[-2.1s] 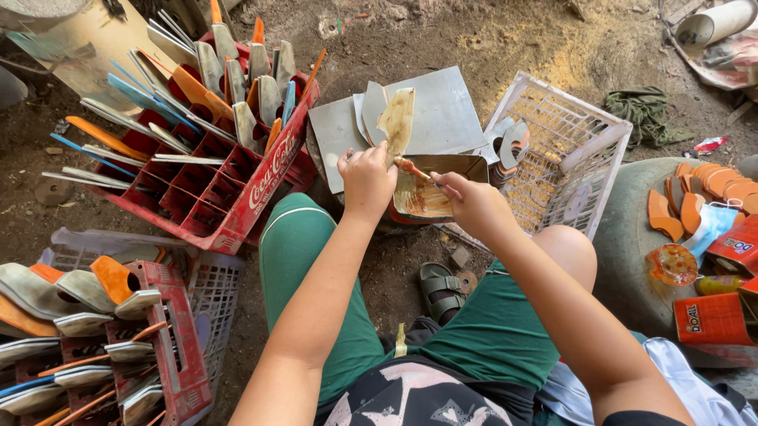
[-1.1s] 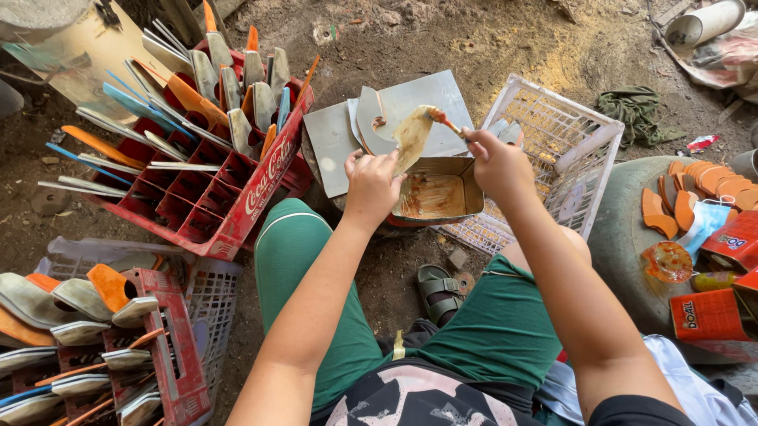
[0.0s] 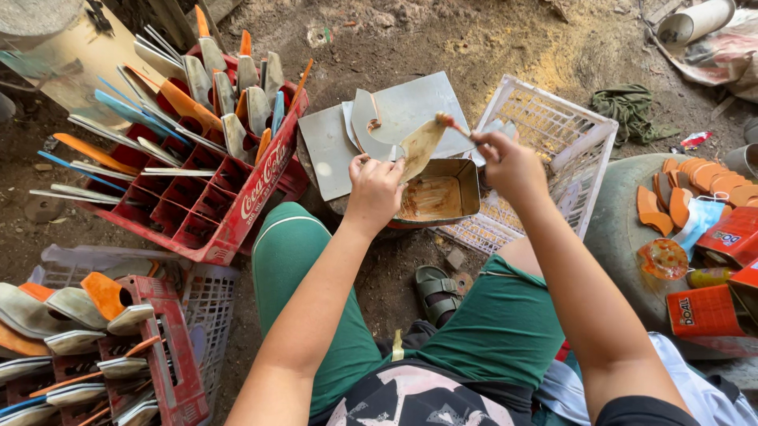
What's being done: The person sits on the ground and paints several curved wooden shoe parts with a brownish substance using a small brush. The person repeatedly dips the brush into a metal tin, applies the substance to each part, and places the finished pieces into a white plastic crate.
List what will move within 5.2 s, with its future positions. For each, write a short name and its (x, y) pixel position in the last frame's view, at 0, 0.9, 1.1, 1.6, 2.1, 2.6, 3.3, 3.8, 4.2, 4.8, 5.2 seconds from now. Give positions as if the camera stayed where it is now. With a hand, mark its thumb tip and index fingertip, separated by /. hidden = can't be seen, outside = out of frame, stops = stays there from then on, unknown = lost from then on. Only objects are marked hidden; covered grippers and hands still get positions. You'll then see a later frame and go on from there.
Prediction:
curved cream-colored shoe part: (420, 146) (409, 151) (404, 145) (405, 145) (403, 142) (405, 137) (381, 124) (387, 126) (389, 131) (386, 130) (406, 137)
small glue brush: (465, 133) (419, 165) (413, 164) (427, 138) (441, 131) (476, 128) (429, 194) (420, 178) (425, 180) (434, 183) (445, 130)
left hand: (402, 188)/(403, 163) (393, 187)/(392, 166) (394, 185)/(390, 165) (393, 183)/(390, 159) (392, 181)/(388, 159) (390, 174)/(385, 150) (380, 166)/(366, 141) (387, 166)/(372, 144) (388, 171)/(373, 148) (386, 170)/(370, 146) (399, 176)/(392, 151)
right hand: (484, 151)/(478, 144) (445, 170)/(433, 162) (437, 173)/(430, 164) (439, 152)/(434, 146) (456, 150)/(453, 141) (486, 137)/(482, 128) (436, 199)/(428, 196) (438, 186)/(433, 179) (443, 195)/(427, 181) (454, 188)/(445, 179) (460, 145)/(456, 131)

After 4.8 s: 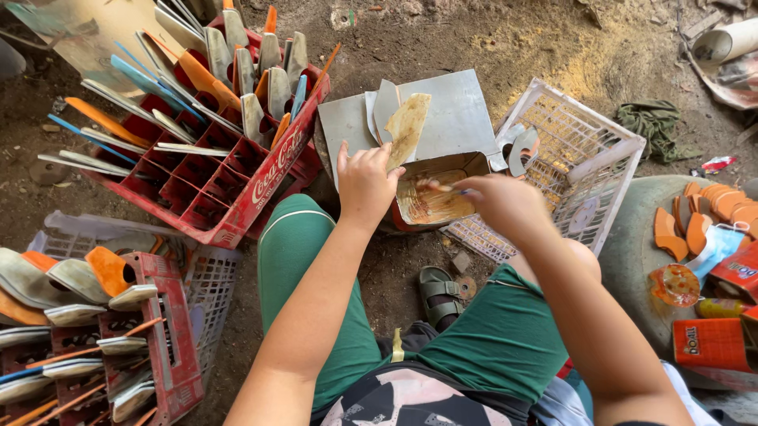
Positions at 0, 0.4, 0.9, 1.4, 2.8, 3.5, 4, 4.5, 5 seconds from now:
curved cream-colored shoe part: (406, 129) (426, 138) (430, 135) (423, 134) (408, 124) (404, 137) (392, 139) (375, 131) (373, 134)
small glue brush: (449, 189) (468, 136) (495, 121) (495, 121) (472, 152) (477, 123) (458, 155) (464, 139) (405, 175)
left hand: (402, 170)/(388, 143) (414, 178)/(410, 152) (414, 176)/(410, 151) (415, 176)/(407, 149) (388, 136)/(412, 137) (376, 141)/(411, 143) (359, 147)/(399, 151) (351, 153)/(388, 145) (346, 149)/(381, 144)
right hand: (470, 197)/(461, 186) (482, 153)/(480, 138) (505, 146)/(504, 130) (507, 143)/(506, 125) (487, 177)/(484, 155) (487, 148)/(487, 128) (482, 175)/(477, 157) (485, 162)/(480, 142) (432, 191)/(420, 176)

